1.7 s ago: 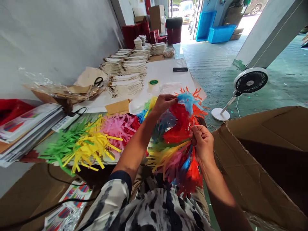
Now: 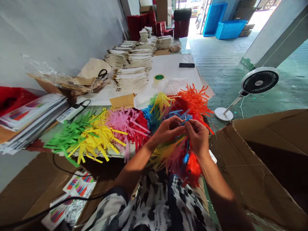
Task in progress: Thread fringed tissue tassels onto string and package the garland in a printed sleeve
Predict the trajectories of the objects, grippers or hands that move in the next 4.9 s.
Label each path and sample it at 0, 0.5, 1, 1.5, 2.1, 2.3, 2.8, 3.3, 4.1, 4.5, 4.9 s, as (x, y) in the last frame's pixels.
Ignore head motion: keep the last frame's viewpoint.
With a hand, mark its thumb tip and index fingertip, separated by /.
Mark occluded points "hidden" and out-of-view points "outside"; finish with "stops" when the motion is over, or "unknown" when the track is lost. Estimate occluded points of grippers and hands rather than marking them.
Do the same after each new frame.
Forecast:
blue tissue tassel: (179, 118) (180, 119) (181, 120) (180, 120) (180, 120) (179, 121) (179, 122) (181, 125) (183, 135) (181, 134) (170, 131)
left hand: (186, 128)/(182, 126) (183, 127)/(180, 127) (183, 128)/(181, 125) (180, 122)/(177, 122) (181, 121)/(176, 123) (182, 123)/(180, 120) (182, 120)/(181, 120) (184, 138)/(180, 136) (178, 121)/(183, 115) (180, 119)/(183, 113) (179, 113)/(180, 112)
right hand: (185, 122)/(184, 123) (183, 123)/(182, 124) (183, 124)/(183, 126) (182, 121)/(182, 125) (179, 123)/(180, 128) (180, 124)/(180, 129) (179, 125)/(179, 127) (207, 121)/(201, 127) (205, 130)/(202, 136) (202, 128)/(200, 134) (202, 125)/(199, 131)

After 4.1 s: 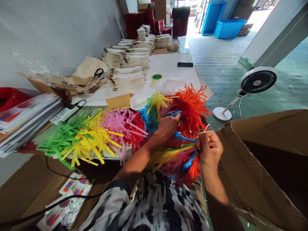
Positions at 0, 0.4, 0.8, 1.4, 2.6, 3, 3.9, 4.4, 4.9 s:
multicolored tassel garland on string: (180, 160) (180, 161) (178, 162) (176, 163) (176, 165) stops
blue tissue tassel: (180, 137) (179, 137) (167, 133) (164, 131) (177, 117) stops
red tissue tassel: (179, 106) (179, 106) (179, 109) (176, 111) (170, 141) stops
left hand: (176, 122)/(180, 116) (178, 120)/(181, 114) (177, 115)/(178, 113) (165, 88)/(165, 96) (184, 129)/(178, 130) (181, 130)/(179, 131) (177, 127)/(179, 126) (173, 119)/(174, 121) (177, 126)/(178, 126)
right hand: (203, 132)/(200, 139) (200, 131)/(197, 137) (200, 128)/(197, 133) (196, 127)/(195, 133) (180, 126)/(179, 125) (181, 126)/(180, 126) (180, 126)/(179, 126) (177, 125)/(178, 129) (177, 125)/(178, 130)

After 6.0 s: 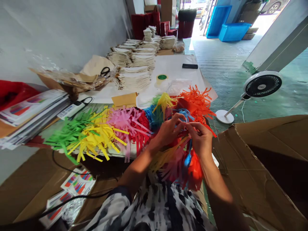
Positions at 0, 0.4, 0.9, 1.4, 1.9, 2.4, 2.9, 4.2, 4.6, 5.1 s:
blue tissue tassel: (185, 117) (183, 120) (182, 121) (182, 121) (181, 120) (181, 121) (180, 120) (176, 118) (180, 119) (180, 118)
red tissue tassel: (174, 141) (168, 143) (163, 142) (164, 142) (164, 143) (166, 141) stops
yellow tissue tassel: (166, 101) (166, 101) (166, 101) (144, 102) (141, 104) stops
pink tissue tassel: (168, 113) (168, 113) (168, 113) (168, 113) (166, 115) (163, 108) (166, 113) (169, 110) (168, 107) (166, 107)
left hand: (187, 124)/(186, 121) (179, 132)/(171, 139) (160, 101)/(161, 99) (136, 101)/(134, 100) (169, 110)/(171, 111) (162, 97)/(161, 99) (173, 112)/(176, 112) (170, 104)/(169, 101) (169, 122)/(173, 126) (172, 121)/(172, 122)
right hand: (187, 124)/(186, 127) (197, 121)/(197, 126) (194, 121)/(194, 126) (193, 122)/(193, 126) (193, 121)/(193, 126) (198, 120)/(195, 125) (205, 122)/(204, 125) (204, 123)/(203, 126) (205, 123)/(203, 126) (201, 124)/(199, 127)

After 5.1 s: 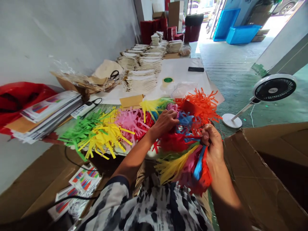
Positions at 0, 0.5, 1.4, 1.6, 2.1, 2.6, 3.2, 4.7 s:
multicolored tassel garland on string: (189, 165) (188, 165) (183, 165) (183, 165) (183, 165) (181, 165) stops
red tissue tassel: (172, 142) (171, 142) (172, 148) stops
pink tissue tassel: (172, 109) (165, 118) (181, 131) (180, 134) (179, 134) (178, 135) (177, 135) (175, 137)
left hand: (177, 124)/(177, 124) (170, 105)/(168, 106) (189, 125)/(185, 128) (186, 124)/(182, 130) (187, 128)/(185, 128) (186, 127)/(184, 128) (186, 128)/(183, 129) (182, 125)/(182, 126)
right hand: (207, 127)/(205, 130) (203, 125)/(200, 129) (189, 125)/(189, 127) (187, 126)/(187, 126) (187, 124)/(188, 128) (187, 124)/(188, 128) (185, 125)/(184, 127) (184, 125)/(184, 127)

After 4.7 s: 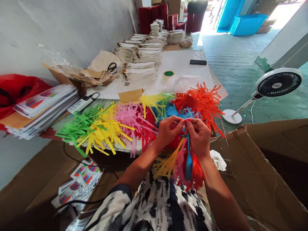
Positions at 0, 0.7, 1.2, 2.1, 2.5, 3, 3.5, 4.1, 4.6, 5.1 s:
red tissue tassel: (172, 144) (172, 145) (168, 145) (167, 145) stops
pink tissue tassel: (177, 133) (176, 136) (174, 139) (173, 139) stops
left hand: (184, 121)/(184, 122) (183, 123)/(184, 124) (186, 124)/(184, 124) (184, 125)/(183, 123) (182, 124)/(180, 126) (181, 122)/(179, 125) (181, 123)/(181, 117) (181, 121)/(174, 118) (184, 126)/(177, 123) (185, 121)/(183, 121)

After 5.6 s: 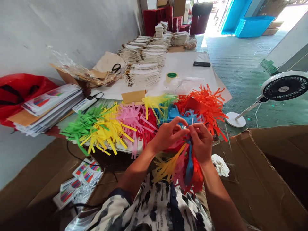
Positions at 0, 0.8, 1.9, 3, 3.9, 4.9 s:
multicolored tassel garland on string: (182, 166) (179, 156) (180, 159) (180, 162) stops
red tissue tassel: (170, 140) (173, 127) (179, 129) hidden hidden hidden
yellow tissue tassel: (154, 103) (159, 107) (179, 118) (179, 131) (181, 123) (171, 138)
pink tissue tassel: (175, 145) (166, 141) (167, 141) (170, 147) (170, 147) (168, 152)
left hand: (189, 131)/(187, 130) (154, 99)/(153, 99) (184, 118)/(182, 118) (189, 130)/(187, 128) (182, 117)/(181, 118) (185, 124)/(183, 119)
right hand: (189, 127)/(189, 132) (199, 121)/(199, 127) (195, 121)/(194, 122) (191, 123)/(189, 126) (187, 124)/(186, 130) (184, 127)/(185, 134)

